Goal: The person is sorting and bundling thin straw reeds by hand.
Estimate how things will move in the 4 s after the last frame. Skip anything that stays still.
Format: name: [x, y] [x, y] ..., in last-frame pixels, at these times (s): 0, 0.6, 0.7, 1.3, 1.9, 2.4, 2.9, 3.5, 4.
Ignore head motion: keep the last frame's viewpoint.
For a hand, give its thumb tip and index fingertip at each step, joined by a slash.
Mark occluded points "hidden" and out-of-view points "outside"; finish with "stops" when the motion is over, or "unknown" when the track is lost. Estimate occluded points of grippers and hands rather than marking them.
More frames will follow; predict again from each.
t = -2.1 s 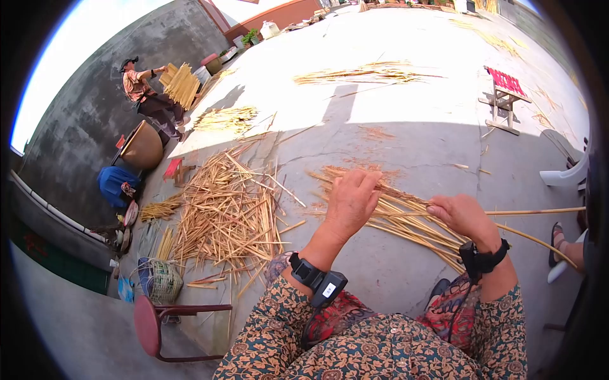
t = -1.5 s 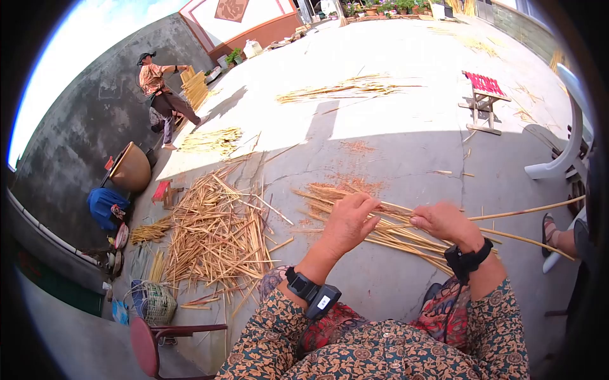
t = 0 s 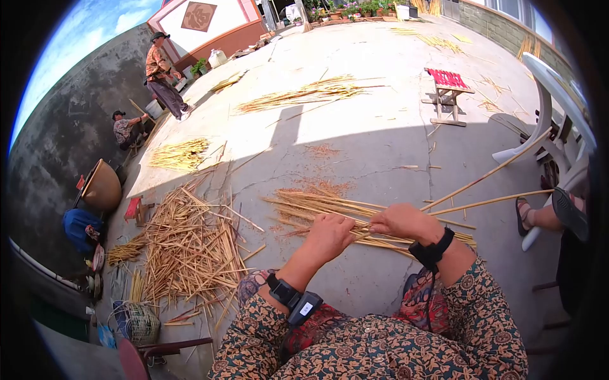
pair of straw reeds with seed heads: [367, 225] [371, 221] [370, 219] [372, 197] [368, 207] [367, 204] [369, 202] [368, 200] [369, 197]
left hand: [352, 235]/[351, 228] [352, 227]/[353, 220] [352, 220]/[353, 212] [340, 195]/[343, 194] [337, 196]/[340, 192] [337, 195]/[335, 194] [337, 198]/[337, 190] [330, 193]/[333, 188] [319, 190]/[320, 182]
right hand: [373, 230]/[377, 227] [374, 227]/[379, 223] [375, 222]/[381, 220] [376, 197]/[382, 206] [371, 212]/[379, 224] [373, 203]/[371, 209] [374, 205]/[376, 205] [376, 205]/[375, 196] [379, 202]/[377, 194]

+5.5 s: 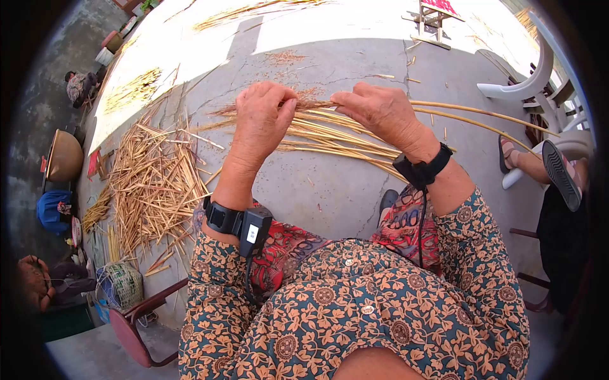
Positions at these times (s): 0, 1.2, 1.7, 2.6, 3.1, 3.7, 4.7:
pair of straw reeds with seed heads: [329, 104] [323, 111] [338, 99] [330, 97] [331, 93] stops
left hand: [292, 102]/[291, 100] [305, 108]/[302, 106] [263, 74]/[260, 81] [301, 86]/[304, 87] [291, 82]/[289, 81] [314, 87]/[306, 87] [303, 94]/[302, 91]
right hand: [345, 110]/[339, 99] [341, 115]/[335, 106] [348, 106]/[345, 96] [337, 98]/[330, 99] stops

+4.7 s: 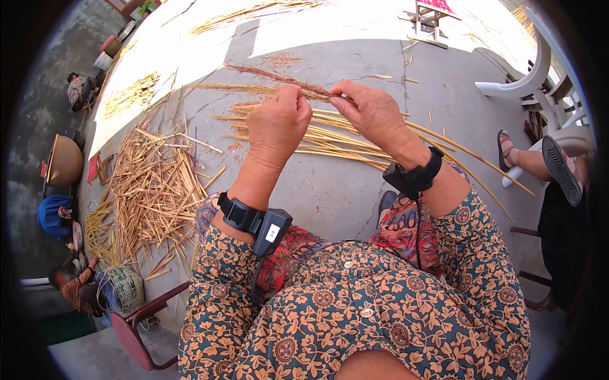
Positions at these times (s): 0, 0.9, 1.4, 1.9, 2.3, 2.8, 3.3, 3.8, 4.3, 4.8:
pair of straw reeds with seed heads: [326, 95] [329, 100] [332, 89] [340, 90] [337, 87] [332, 103] [335, 96] [336, 103] [341, 99] [334, 98]
left hand: [298, 98]/[297, 95] [299, 92]/[297, 80] [299, 89]/[297, 86] [306, 96]/[302, 80] [311, 92]/[309, 81] [294, 88]/[300, 82] [299, 93]/[304, 81] [293, 89]/[299, 82] [301, 92]/[305, 87] [331, 104]/[330, 105]
right hand: [335, 100]/[337, 96] [334, 100]/[333, 106] [335, 100]/[335, 88] [341, 87]/[347, 94] [342, 91]/[349, 88] [331, 115]/[331, 98] [341, 107]/[342, 94] [339, 112]/[336, 102] [346, 101]/[342, 107] [339, 105]/[339, 99]

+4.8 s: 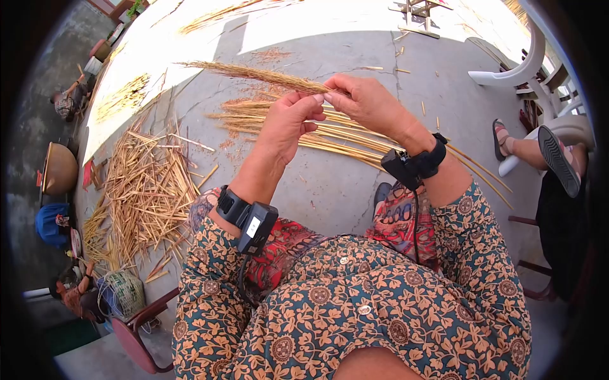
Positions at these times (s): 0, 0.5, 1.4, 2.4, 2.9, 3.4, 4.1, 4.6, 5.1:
left hand: [319, 95]/[318, 97] [320, 103]/[324, 103] [318, 101]/[318, 104] [318, 99]/[318, 99] [301, 87]/[302, 90] [307, 99]/[307, 104] [294, 91]/[295, 95] [279, 85]/[281, 83] [282, 85]/[284, 83]
right hand: [328, 97]/[327, 90] [327, 102]/[328, 97] [326, 99]/[328, 96] [329, 93]/[328, 96] [333, 91]/[333, 94] [336, 97]/[338, 101] [338, 99]/[339, 105] [321, 109]/[321, 93] [329, 92]/[329, 103]

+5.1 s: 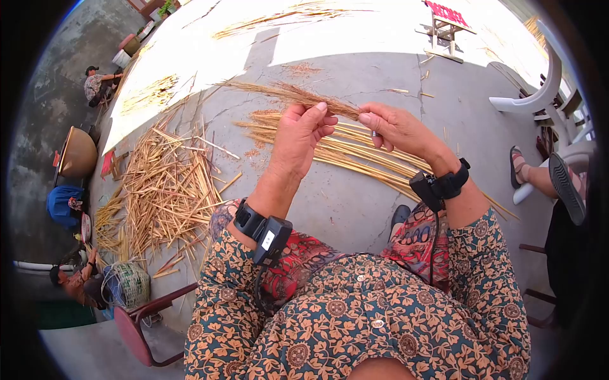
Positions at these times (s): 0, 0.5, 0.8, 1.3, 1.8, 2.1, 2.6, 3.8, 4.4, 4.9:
pair of straw reeds with seed heads: [354, 114] [360, 117] [353, 116] [362, 106] [361, 111] [361, 112] [363, 109] [368, 115] [366, 120] [366, 120]
left hand: [320, 105]/[322, 103] [307, 101]/[312, 99] [322, 104]/[326, 101] [306, 101]/[309, 100] [305, 100]/[306, 102] [306, 102]/[307, 105] [307, 110]/[305, 109] [279, 105]/[273, 85] [274, 113]/[270, 110] [248, 101]/[246, 90]
right hand: [363, 116]/[361, 126] [365, 119]/[366, 127] [355, 123]/[353, 118] [369, 114]/[368, 109] [367, 118]/[367, 113] [368, 119]/[368, 113] [371, 116]/[371, 110] [375, 123]/[378, 118] stops

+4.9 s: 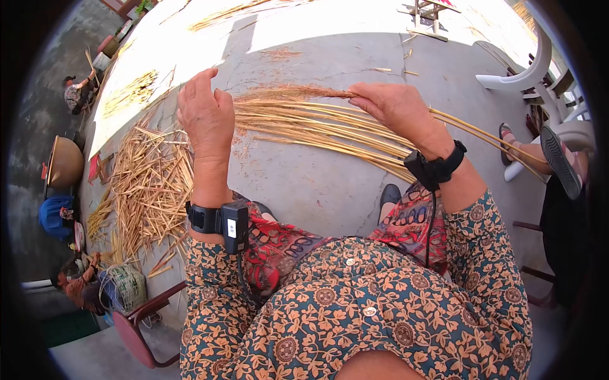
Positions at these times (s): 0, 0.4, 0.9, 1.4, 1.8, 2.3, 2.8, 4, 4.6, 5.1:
pair of straw reeds with seed heads: [344, 94] [334, 98] [329, 100] [337, 90] [325, 93] [331, 99] [333, 92] stops
left hand: [216, 84]/[213, 73] [291, 96]/[294, 87] [288, 95]/[287, 94] [272, 87]/[277, 75] [295, 82]/[303, 83] [294, 83]/[302, 79] [296, 86]/[299, 96] [310, 94]/[308, 95] stops
right hand: [355, 102]/[355, 93] [347, 105]/[347, 97] [340, 107]/[348, 101] [347, 99]/[350, 91] [339, 102]/[337, 91] [336, 104]/[336, 108] [338, 98]/[342, 98] stops

